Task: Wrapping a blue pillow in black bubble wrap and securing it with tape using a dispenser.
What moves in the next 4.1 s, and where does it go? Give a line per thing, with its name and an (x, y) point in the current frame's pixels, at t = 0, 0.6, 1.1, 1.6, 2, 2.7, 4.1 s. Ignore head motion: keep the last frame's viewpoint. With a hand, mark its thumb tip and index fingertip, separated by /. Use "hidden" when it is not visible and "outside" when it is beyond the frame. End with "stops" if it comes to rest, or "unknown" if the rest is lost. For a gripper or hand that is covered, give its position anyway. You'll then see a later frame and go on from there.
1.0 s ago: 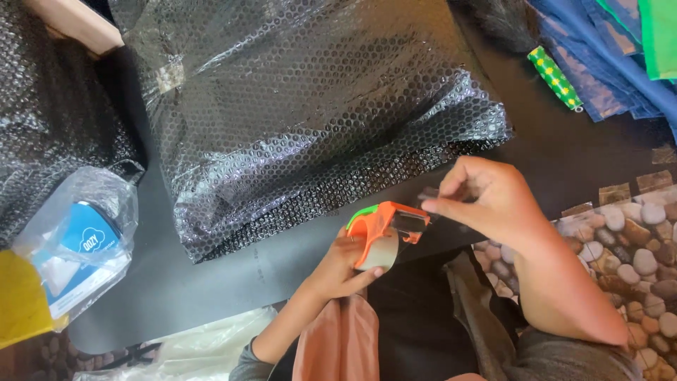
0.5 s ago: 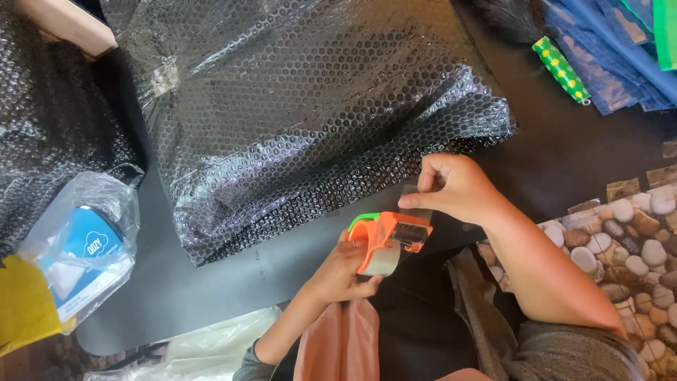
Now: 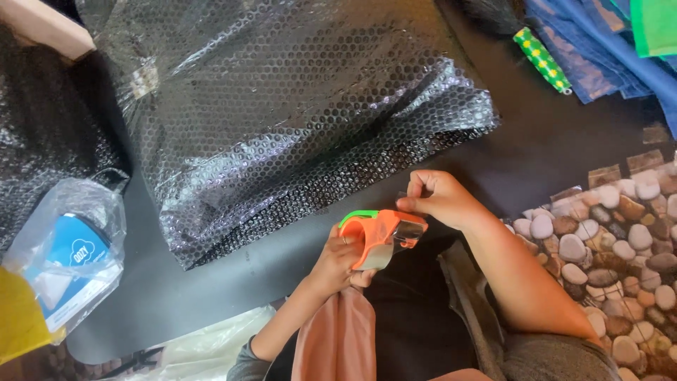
piece of clear tape: (410, 205) (431, 185) (541, 216) (527, 208) (554, 219) (531, 203) (538, 205)
right hand: (397, 203)/(416, 201) (438, 184)/(457, 188) (542, 217)/(547, 234) (523, 204)/(522, 221) (558, 220)/(559, 238) (533, 202)/(525, 217) (398, 244)/(409, 246)

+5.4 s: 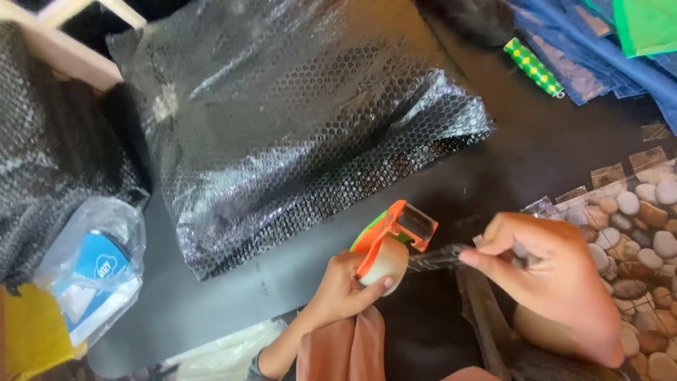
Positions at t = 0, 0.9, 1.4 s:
orange and green tape dispenser: (389, 243) (375, 268) (374, 254)
piece of clear tape: (437, 258) (431, 245) (509, 220)
left hand: (393, 281)/(361, 286) (369, 305)/(365, 287) (369, 286)/(362, 270)
right hand: (459, 252)/(489, 263) (434, 227)/(455, 231) (512, 228)/(515, 241)

